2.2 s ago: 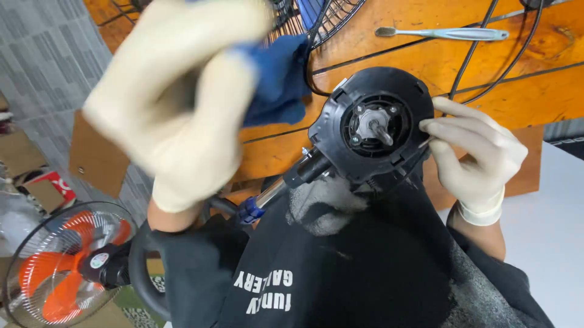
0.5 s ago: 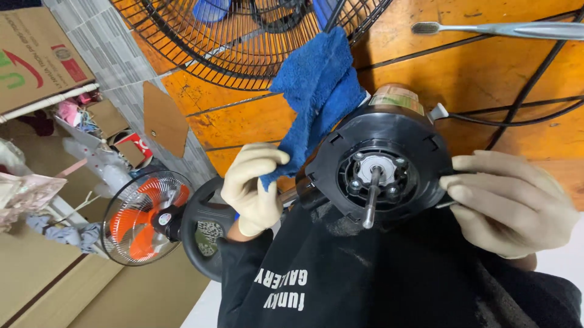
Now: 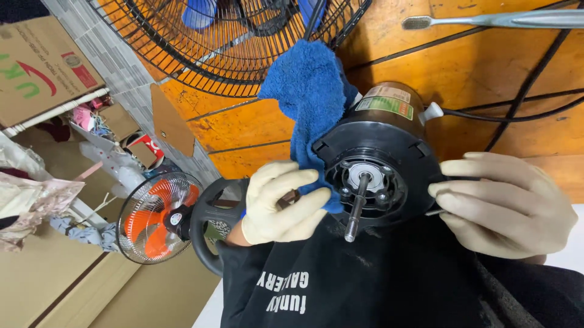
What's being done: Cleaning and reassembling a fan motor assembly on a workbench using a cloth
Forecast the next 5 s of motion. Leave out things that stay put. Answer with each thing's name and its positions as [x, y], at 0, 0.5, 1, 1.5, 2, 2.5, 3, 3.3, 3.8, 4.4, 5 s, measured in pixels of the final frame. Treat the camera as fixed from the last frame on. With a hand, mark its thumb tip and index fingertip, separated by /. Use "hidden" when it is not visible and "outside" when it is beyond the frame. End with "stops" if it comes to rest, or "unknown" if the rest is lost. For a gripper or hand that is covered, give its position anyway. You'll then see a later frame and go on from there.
blue cloth: [310, 102] [307, 95] [296, 99] [326, 97] [320, 98] [307, 97] [313, 108] [273, 148] [300, 126] [310, 187] [321, 156]
black fan motor on stand: [376, 164] [377, 167] [382, 161] [395, 167] [388, 162] [379, 149] [376, 160] [375, 162] [373, 168] [377, 171] [384, 162]
long metal screw: [434, 212] [437, 208] [440, 204] [438, 208] [436, 212] [434, 217] [431, 211] [411, 200] [420, 191] stops
left hand: [326, 204]/[327, 189] [328, 194]/[345, 189] [277, 185]/[288, 183] [319, 190]/[330, 196] [315, 192]/[323, 199] [346, 188]/[348, 201] [303, 181]/[292, 177] [266, 199]/[259, 186] [316, 198]/[285, 181] [343, 262]/[330, 256] [393, 233]/[369, 196]
right hand: [444, 215]/[443, 200] [447, 209]/[448, 193] [449, 199]/[453, 192] [413, 225]/[409, 206] [394, 233]/[390, 214] [445, 233]/[450, 206] [448, 216]/[441, 192] [423, 191]/[418, 184] [435, 173]/[429, 176] [435, 173]/[425, 174] [430, 179]/[425, 177]

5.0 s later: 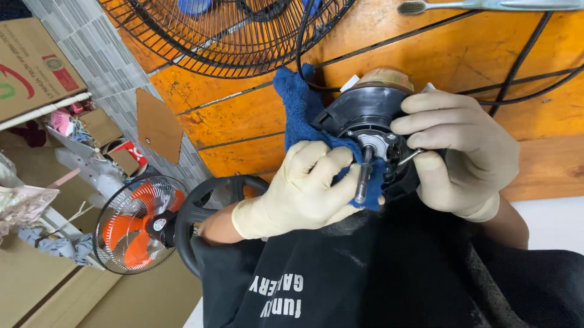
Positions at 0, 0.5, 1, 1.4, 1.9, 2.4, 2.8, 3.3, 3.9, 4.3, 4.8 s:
blue cloth: [310, 128] [304, 126] [295, 124] [293, 117] [291, 119] [316, 125] [304, 135] [285, 127] [263, 121] [290, 108] [291, 92]
black fan motor on stand: [374, 129] [365, 142] [342, 153] [328, 174] [325, 182] [343, 176] [337, 181] [339, 168] [340, 147] [348, 125] [357, 130]
long metal screw: [409, 158] [423, 156] [421, 159] [414, 166] [412, 168] [415, 167] [417, 167] [435, 167] [446, 166] [440, 161] [427, 163]
left hand: [384, 204]/[360, 168] [346, 177]/[361, 169] [376, 175]/[376, 176] [399, 177]/[371, 123] [373, 182]/[362, 150] [431, 206]/[390, 134] [340, 182]/[352, 164] [310, 174]/[322, 169] [245, 151]/[241, 139] [275, 174]/[261, 175] [311, 160]/[323, 143]
right hand: [421, 142]/[415, 143] [440, 138]/[432, 143] [431, 157]/[437, 147] [413, 175]/[430, 153] [412, 177]/[427, 153] [424, 171]/[427, 156] [424, 169]/[431, 154] [437, 169]/[447, 150] [453, 163]/[458, 153] [453, 158]/[459, 146] [444, 158]/[440, 145]

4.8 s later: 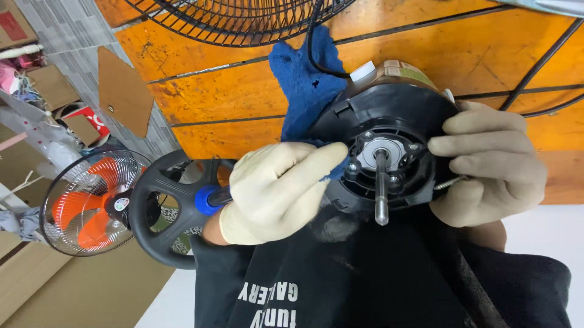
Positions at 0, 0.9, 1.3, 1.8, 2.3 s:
blue cloth: [308, 89] [281, 141] [283, 139] [288, 136] [283, 135]
black fan motor on stand: [385, 144] [331, 172] stops
long metal screw: [447, 183] [379, 154] hidden hidden hidden
left hand: [325, 170]/[338, 151] [299, 198]/[302, 198] [301, 199]/[303, 199] [302, 202]/[303, 197] [303, 199]/[286, 201]
right hand: [471, 183]/[461, 165] [392, 167]/[383, 148] [365, 157]/[369, 149] [378, 160]/[390, 171] [368, 172]/[363, 182]

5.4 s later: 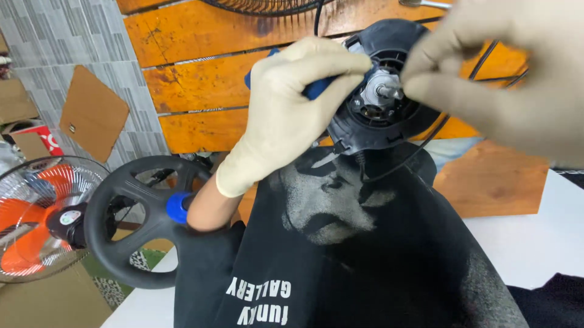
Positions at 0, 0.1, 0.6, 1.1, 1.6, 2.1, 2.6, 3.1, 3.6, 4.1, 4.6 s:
blue cloth: [315, 88] [324, 81] [254, 89] [267, 89] [272, 87] [267, 86] [260, 75] [269, 102] [272, 100] stops
black fan motor on stand: [383, 89] [382, 91] [364, 99] [368, 91] [349, 82] [351, 79] [327, 72] stops
long metal screw: hidden [385, 67] [374, 68] [364, 70] [357, 92] [359, 88] hidden hidden hidden [317, 135] hidden
left hand: [360, 73]/[369, 69] [361, 74]/[365, 61] [327, 104]/[327, 77] [307, 130]/[325, 122] [334, 124]/[354, 108] [355, 100]/[334, 95] [291, 115]/[296, 103] [336, 133]/[345, 126] [361, 140]/[337, 118] [335, 134]/[335, 127] [344, 127]/[344, 133]
right hand: [404, 69]/[410, 74] [400, 59]/[407, 66] [363, 77]/[418, 79] [373, 63]/[379, 65] [371, 82]/[394, 92] [368, 72]/[372, 83] [367, 79]/[396, 83] [357, 91]/[364, 88] [362, 97]/[375, 99] [316, 145]/[324, 123] [353, 80]/[378, 98]

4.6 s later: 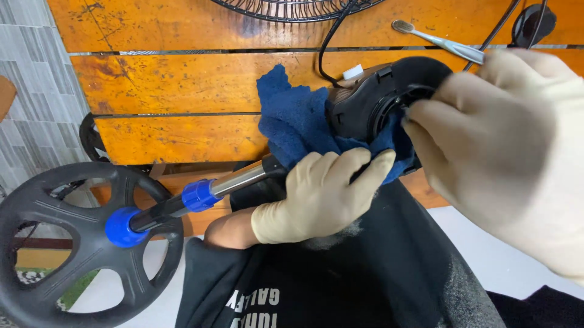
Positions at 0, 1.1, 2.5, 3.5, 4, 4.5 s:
blue cloth: [301, 123] [294, 112] [303, 113] [307, 111] [312, 117] [317, 126]
left hand: [386, 156]/[386, 161] [378, 143]/[394, 132] [395, 153]/[396, 153] [400, 152]/[393, 151] [378, 184]/[393, 182] [373, 185]/[375, 192]
right hand: [411, 113]/[436, 135] [399, 89]/[431, 132] [412, 108]/[410, 117] [443, 102]/[439, 136] [422, 136]/[428, 141] [497, 194]/[490, 177]

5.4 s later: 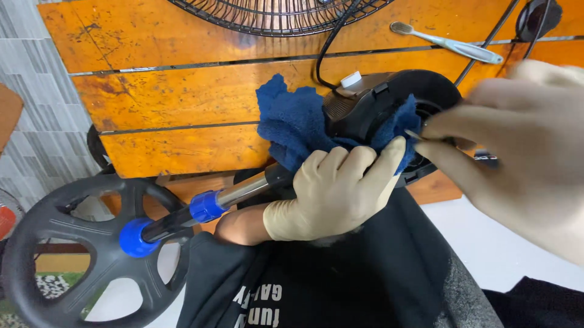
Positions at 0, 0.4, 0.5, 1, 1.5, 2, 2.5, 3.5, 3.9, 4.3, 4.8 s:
blue cloth: [301, 128] [286, 124] [286, 123] [298, 122] [321, 116] [331, 110] [340, 114] [324, 126] [319, 124] [323, 120] [328, 118]
long metal screw: [413, 136] hidden hidden hidden hidden [500, 185] [520, 177] [405, 155] [428, 169] [449, 182] [473, 198]
left hand: [398, 150]/[400, 142] [384, 153]/[389, 144] [386, 159]/[383, 146] [379, 167]/[384, 155] [383, 169]/[389, 156] [383, 166]/[374, 163] [374, 156]/[369, 151] [391, 174]/[400, 177] [373, 161]/[394, 170] [383, 164]/[389, 167] [328, 169]/[325, 146]
right hand: [426, 135]/[436, 145] [405, 115]/[438, 144] [407, 115]/[442, 145] [414, 141]/[423, 154] [409, 130]/[420, 155] [550, 201]/[533, 175] [531, 174]/[520, 163] [442, 180]/[414, 155] [436, 172]/[413, 151] [409, 164]/[404, 164] [479, 195]/[482, 194]

